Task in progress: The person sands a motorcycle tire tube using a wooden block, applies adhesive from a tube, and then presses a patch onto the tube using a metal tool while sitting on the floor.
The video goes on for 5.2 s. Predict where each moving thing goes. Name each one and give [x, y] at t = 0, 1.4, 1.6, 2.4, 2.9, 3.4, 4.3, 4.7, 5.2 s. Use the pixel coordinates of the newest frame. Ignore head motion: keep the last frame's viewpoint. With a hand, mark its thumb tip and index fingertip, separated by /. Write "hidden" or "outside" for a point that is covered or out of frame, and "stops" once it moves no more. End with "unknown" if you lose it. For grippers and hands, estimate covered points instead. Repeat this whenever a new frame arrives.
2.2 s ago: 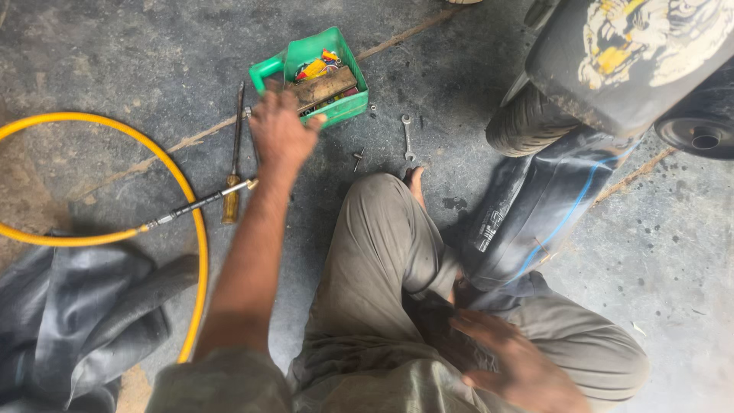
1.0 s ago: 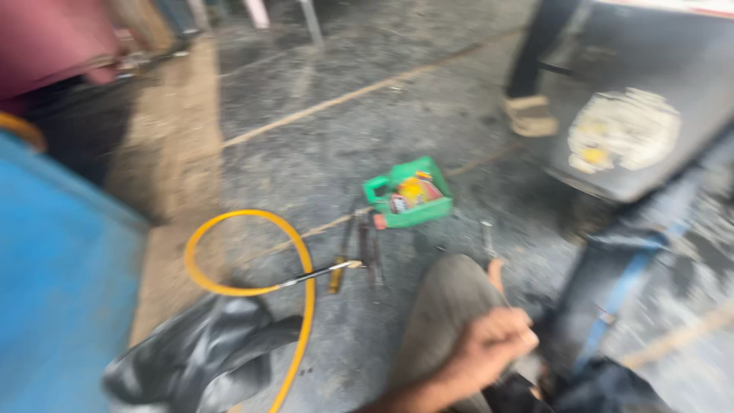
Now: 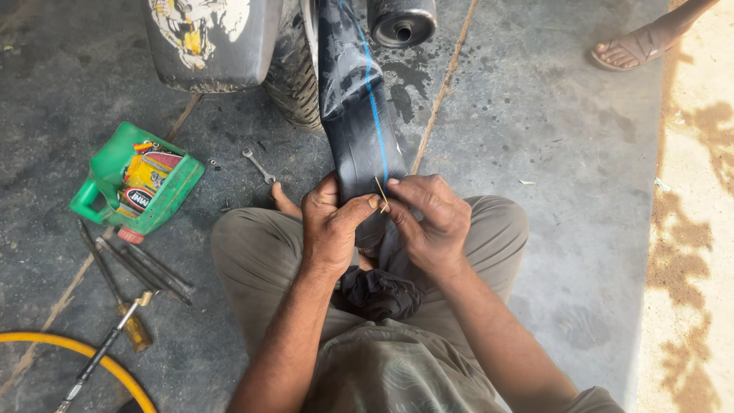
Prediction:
wooden sanding block: hidden [418, 244] [418, 244] [498, 268] [554, 139] [484, 252] [494, 122] [498, 113] [496, 113]
black inner tube with blue stripe: [358, 120] [388, 129] [390, 139] [381, 118] [386, 119] [386, 113] [377, 101] [370, 109] [378, 108]
left hand: [375, 198]/[372, 185] [382, 224]/[386, 212] [392, 219]/[395, 204] [441, 211]/[438, 201] [436, 212]/[436, 206] [436, 206]/[442, 190] [434, 199]/[439, 185] [435, 199]/[432, 182] [430, 200]/[435, 188]
right hand: [380, 202]/[392, 177] [214, 285]/[176, 273] [403, 322]/[409, 298] [537, 255]/[521, 191] [542, 130]/[602, 100] [507, 209]/[557, 171] [516, 105]/[565, 78] [520, 93]/[575, 63] [515, 100]/[550, 86]

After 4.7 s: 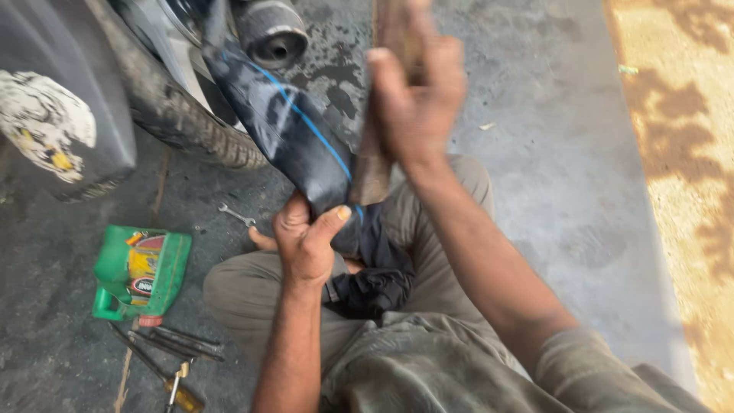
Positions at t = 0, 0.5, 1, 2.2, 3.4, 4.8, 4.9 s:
wooden sanding block: [388, 92] [386, 92] [422, 177] [387, 232] [365, 152] [376, 216] [377, 90]
black inner tube with blue stripe: [292, 128] [304, 123] [299, 108] [302, 107] [294, 112] [283, 113] [296, 131]
left hand: [344, 203]/[339, 187] [346, 204]/[348, 190] [346, 199]/[347, 184] [352, 197]/[354, 179] [349, 200]/[352, 189] [346, 205]/[349, 183] [349, 209]/[351, 191]
right hand: [377, 73]/[412, 21] [375, 81]/[402, 52] [407, 139]/[429, 94] [376, 177]/[394, 132] [367, 143]/[383, 109] [358, 190]/[363, 153] [388, 102]/[410, 65]

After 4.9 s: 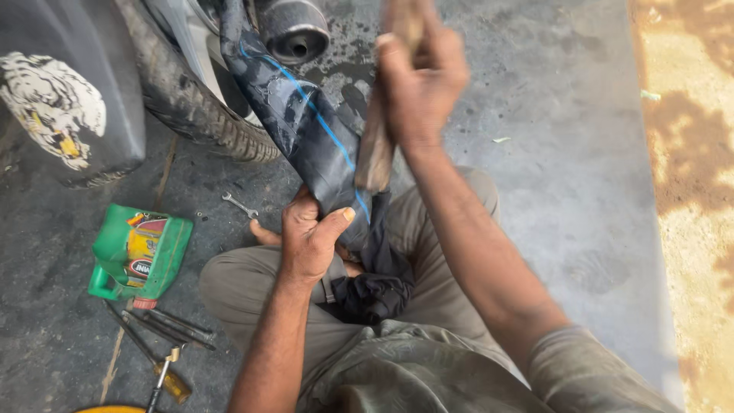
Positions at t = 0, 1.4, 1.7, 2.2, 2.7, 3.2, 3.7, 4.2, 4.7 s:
wooden sanding block: [388, 86] [437, 84] [386, 88] [439, 92] [396, 245] [360, 138] [404, 75] [391, 233] [360, 122]
black inner tube with blue stripe: [300, 124] [307, 112] [302, 108] [310, 116] [305, 99] [289, 93] [308, 114] [304, 105] [298, 110]
left hand: [349, 208]/[353, 190] [345, 200]/[345, 183] [343, 205]/[347, 181] [337, 201]/[338, 170] [346, 200]/[346, 180] [344, 200]/[348, 188] [341, 206]/[347, 174] [342, 205]/[350, 171] [347, 212]/[356, 182]
right hand: [397, 100]/[424, 63] [410, 60]/[446, 15] [382, 61]/[410, 25] [420, 53]/[449, 18] [379, 128]/[400, 87] [351, 111]/[366, 78] [387, 32]/[409, 4] [380, 114]/[400, 71] [357, 100]/[373, 63]

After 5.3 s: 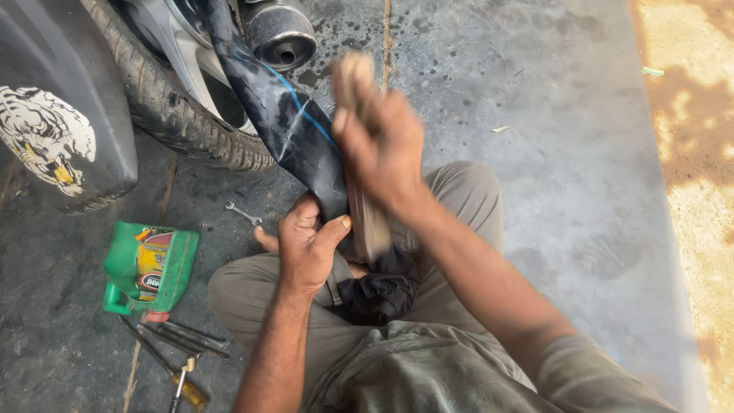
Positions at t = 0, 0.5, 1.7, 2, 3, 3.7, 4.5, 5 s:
wooden sanding block: [360, 158] [390, 113] [413, 113] [452, 190] [394, 264] [405, 231] [382, 243] [373, 135]
black inner tube with blue stripe: [289, 126] [300, 135] [313, 148] [306, 155] [308, 143] [307, 139] [301, 130] [296, 132]
left hand: [345, 216]/[346, 200] [341, 215]/[342, 206] [347, 235]/[349, 208] [357, 240]/[348, 215] [349, 229]/[350, 215] [349, 227]/[352, 209] [346, 221]/[348, 191] [349, 223]/[355, 201]
right hand: [350, 134]/[367, 94] [370, 104]/[397, 63] [432, 63]/[448, 46] [471, 155]/[455, 142] [381, 195]/[389, 167] [407, 164]/[432, 127] [370, 194]/[386, 148] [364, 115]/[385, 75]

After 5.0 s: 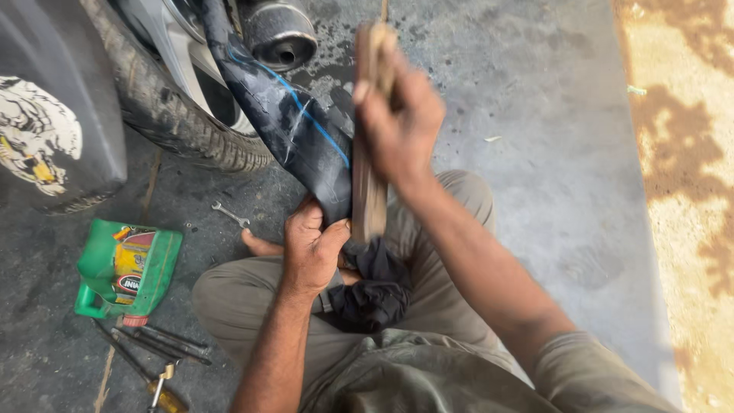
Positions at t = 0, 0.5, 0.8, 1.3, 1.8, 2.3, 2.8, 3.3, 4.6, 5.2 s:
wooden sanding block: [370, 132] [425, 96] [376, 103] [432, 102] [415, 207] [410, 270] [406, 294] [395, 299] [457, 248] [395, 167]
black inner tube with blue stripe: [290, 126] [307, 137] [300, 141] [292, 140] [303, 146] [300, 140] [294, 136] [298, 141] [300, 142] [310, 137]
left hand: [344, 222]/[350, 200] [345, 226]/[352, 213] [345, 231]/[350, 215] [341, 229]/[336, 202] [346, 235]/[343, 214] [349, 237]/[346, 211] [351, 238]/[354, 223] [350, 232]/[355, 214] [353, 232]/[351, 202] [357, 235]/[360, 228]
right hand: [362, 111]/[385, 70] [405, 54]/[438, 18] [371, 48]/[392, 27] [441, 43]/[444, 25] [405, 171]/[381, 135] [405, 265]/[440, 194] [389, 263]/[431, 195] [370, 232]/[406, 165] [484, 178]/[483, 136] [380, 135]/[412, 85]

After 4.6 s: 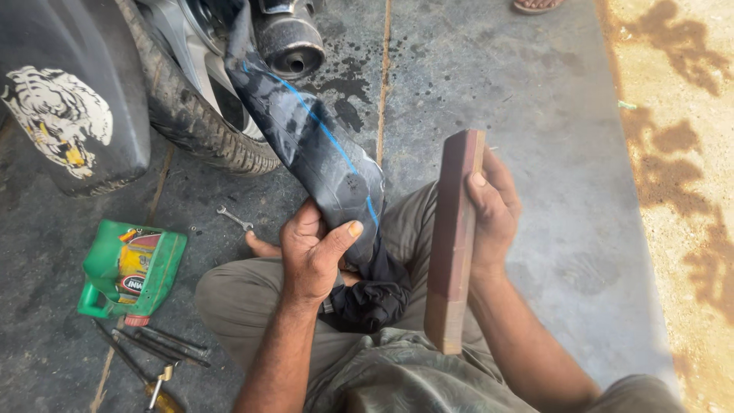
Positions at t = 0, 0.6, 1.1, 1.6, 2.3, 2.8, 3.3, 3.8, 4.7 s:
wooden sanding block: [454, 241] [395, 161] [446, 132] [430, 224] [423, 144] [396, 256] [367, 160] [407, 89] [376, 114]
left hand: [355, 226]/[354, 198] [359, 230]/[362, 223] [359, 234]/[360, 219] [354, 232]/[360, 208] [352, 232]/[357, 216] [347, 237]/[354, 215] [350, 233]/[352, 221] [351, 229]/[349, 213] [348, 229]/[349, 204]
right hand: [478, 172]/[477, 136] [382, 131]/[411, 85] [459, 91]/[495, 56] [418, 170]/[435, 138] [415, 114]/[443, 77] [385, 188]/[401, 142] [351, 135]/[372, 91] [426, 40]/[454, 7] [358, 79]/[387, 33]

